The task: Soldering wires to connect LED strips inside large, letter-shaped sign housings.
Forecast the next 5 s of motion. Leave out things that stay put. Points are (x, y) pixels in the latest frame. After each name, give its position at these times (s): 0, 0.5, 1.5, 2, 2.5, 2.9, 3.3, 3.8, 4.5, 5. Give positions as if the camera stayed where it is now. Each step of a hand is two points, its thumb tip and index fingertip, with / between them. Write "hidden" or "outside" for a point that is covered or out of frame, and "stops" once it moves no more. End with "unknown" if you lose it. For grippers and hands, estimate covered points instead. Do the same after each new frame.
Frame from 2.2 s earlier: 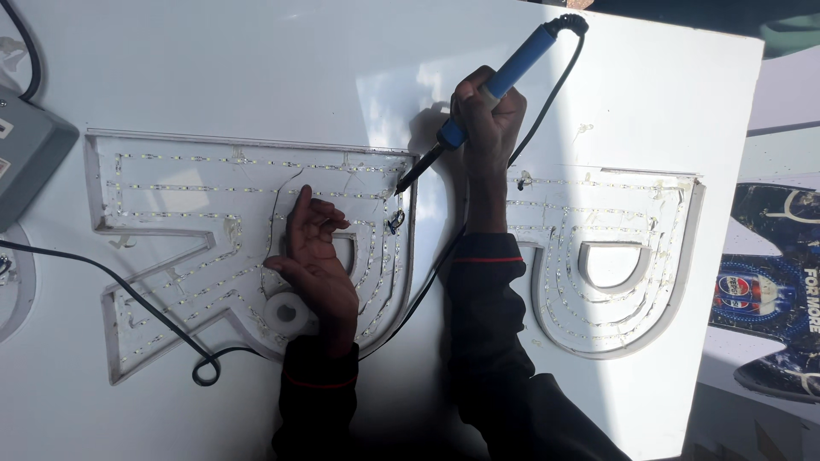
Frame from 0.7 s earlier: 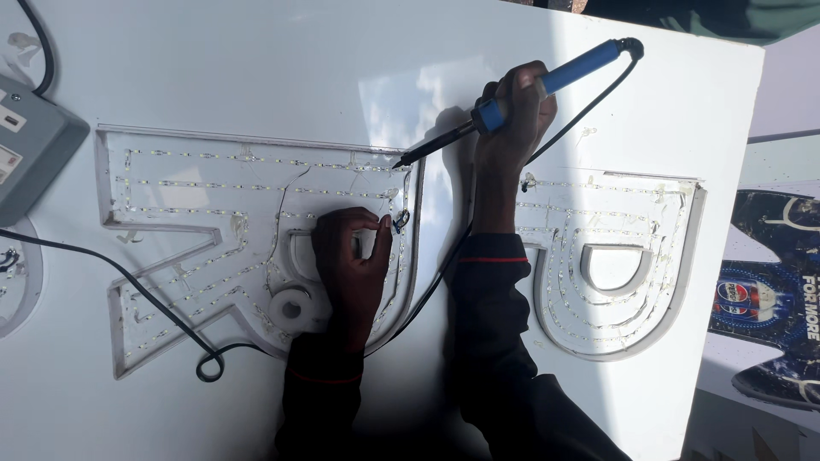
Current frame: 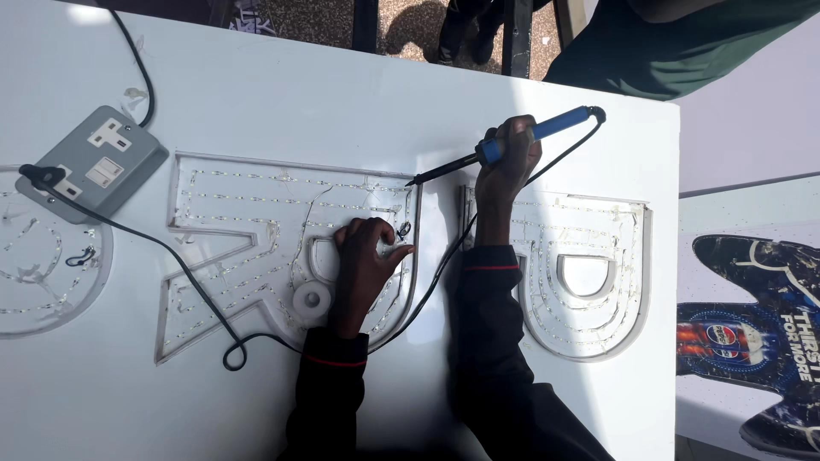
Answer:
blue soldering iron: (510, 145) (594, 249) (642, 247) (621, 219) (611, 216) (617, 196) (626, 196) (625, 198) (593, 185) (551, 188)
short black wire lead: (501, 197) (501, 197) (501, 197) (501, 197) (501, 197) (501, 197) (498, 196) (509, 205) (518, 204) (523, 203)
left hand: (414, 248)/(393, 242) (379, 227)/(377, 233) (499, 249)/(497, 252) (389, 253)/(393, 245) (295, 299)/(286, 277) (462, 216)/(464, 215) (490, 203)/(488, 199) (502, 211)/(503, 212) (507, 209)/(512, 207) (508, 208)/(509, 207)
right hand: (516, 120)/(507, 130) (630, 241)/(603, 236) (663, 239)/(644, 235) (643, 214)/(619, 212) (634, 207)/(619, 216) (632, 188)/(618, 196) (651, 186)/(629, 188) (649, 191)/(629, 197) (592, 189)/(579, 175) (523, 205)/(541, 194)

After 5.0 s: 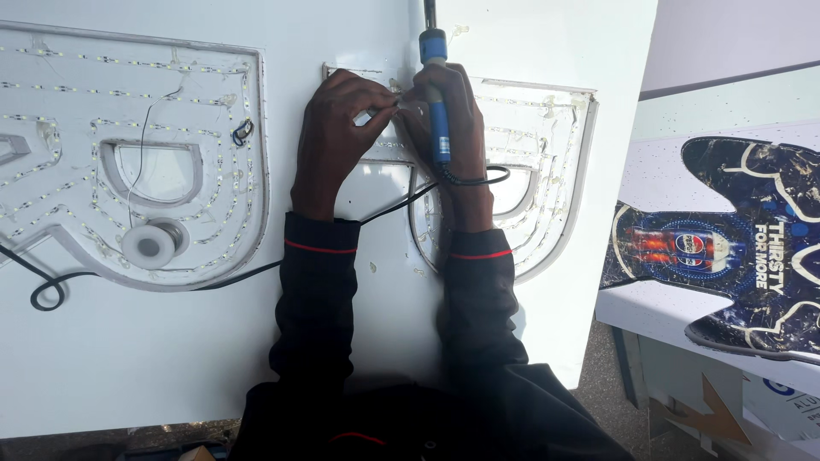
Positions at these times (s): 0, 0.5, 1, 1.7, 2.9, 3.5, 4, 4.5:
blue soldering iron: (436, 77) (417, 78) (423, 78) (415, 84) (537, 82) (524, 72) (431, 82) (425, 85)
short black wire lead: (398, 99) (380, 107) (392, 98) (379, 99) (399, 96) (399, 97) (399, 93) (393, 89)
left hand: (395, 107)/(395, 107) (384, 112)/(384, 116) (387, 102)/(384, 102) (382, 98)/(382, 97) (396, 99)/(396, 98) (388, 92)/(386, 94) (388, 95)/(391, 96) (385, 92)/(378, 91)
right hand: (401, 102)/(417, 85) (394, 104)/(400, 83) (389, 96)/(405, 84) (395, 92)/(401, 89) (557, 80)/(543, 84) (537, 72)/(528, 58) (411, 96)/(412, 95) (399, 99)/(418, 89)

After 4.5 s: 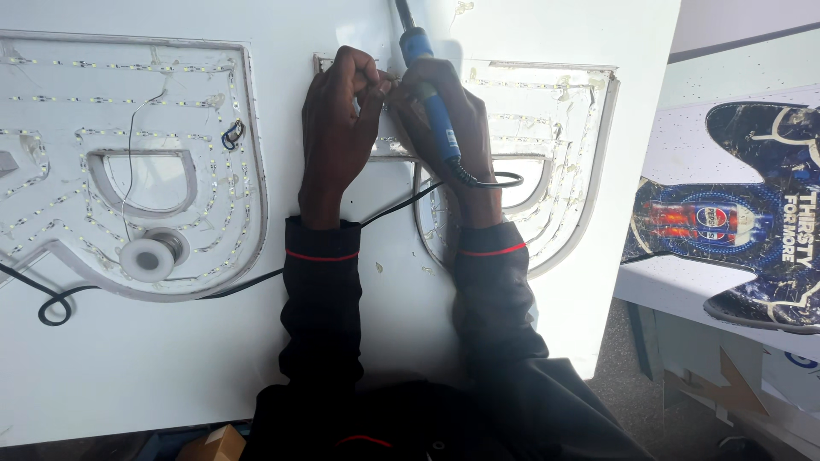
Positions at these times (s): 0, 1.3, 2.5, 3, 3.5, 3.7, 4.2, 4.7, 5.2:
blue soldering iron: (424, 74) (484, 70) (525, 112) (526, 110) (524, 106) (524, 105) (526, 96) (527, 93) (536, 114)
short black wire lead: (388, 82) (390, 92) (398, 99) (396, 95) (388, 93) (387, 92) (387, 76) (391, 69) (396, 77)
left hand: (381, 84)/(373, 83) (384, 80)/(395, 73) (396, 97)/(400, 99) (375, 76)/(381, 90) (369, 76)/(366, 71) (363, 72)/(371, 67) (397, 100)/(390, 99) (375, 103)/(409, 75) (396, 101)/(397, 104)
right hand: (396, 92)/(416, 79) (448, 87)/(443, 82) (549, 105)/(532, 114) (551, 98)/(535, 112) (553, 90)/(535, 108) (551, 85)/(536, 109) (551, 81)/(537, 99) (553, 78)/(534, 92) (572, 98)/(550, 116)

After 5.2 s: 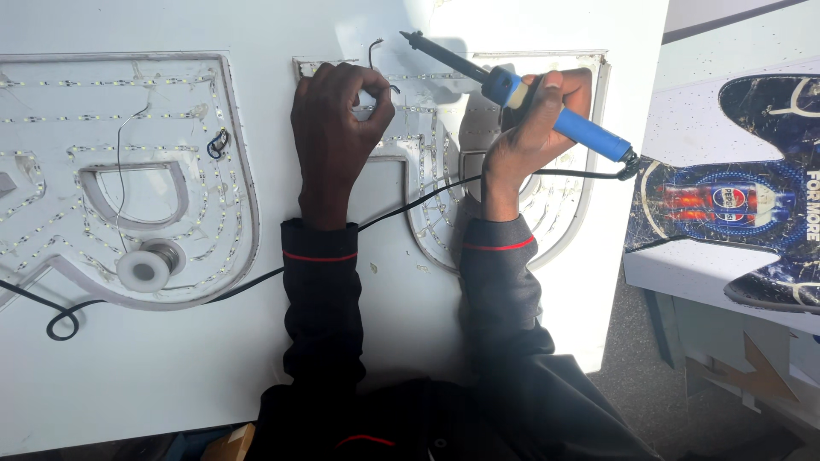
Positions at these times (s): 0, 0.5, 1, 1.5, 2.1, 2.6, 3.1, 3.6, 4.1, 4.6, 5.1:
blue soldering iron: (523, 99) (512, 98) (508, 102) (506, 101) (503, 105) (497, 102) (500, 102) (529, 49) (397, 70) (415, 62) (420, 60)
short black wire lead: (378, 69) (375, 78) (368, 76) (378, 86) (366, 69) (369, 69) (368, 69) (370, 74) (363, 65) stops
left hand: (381, 94)/(381, 97) (359, 83)/(362, 87) (362, 91)/(356, 96) (373, 95)/(377, 93) (368, 87)/(368, 98) (371, 86)/(374, 93) (365, 84)/(370, 86) (372, 91)/(371, 94) stops
right hand: (557, 79)/(537, 99) (546, 72)/(527, 100) (533, 70)/(517, 103) (534, 73)/(523, 105) (532, 79)/(516, 105) (521, 71)/(511, 104) (523, 70)/(513, 106) (539, 52)/(537, 40) (396, 93)/(378, 87) (388, 88)/(397, 80) (381, 90)/(400, 78)

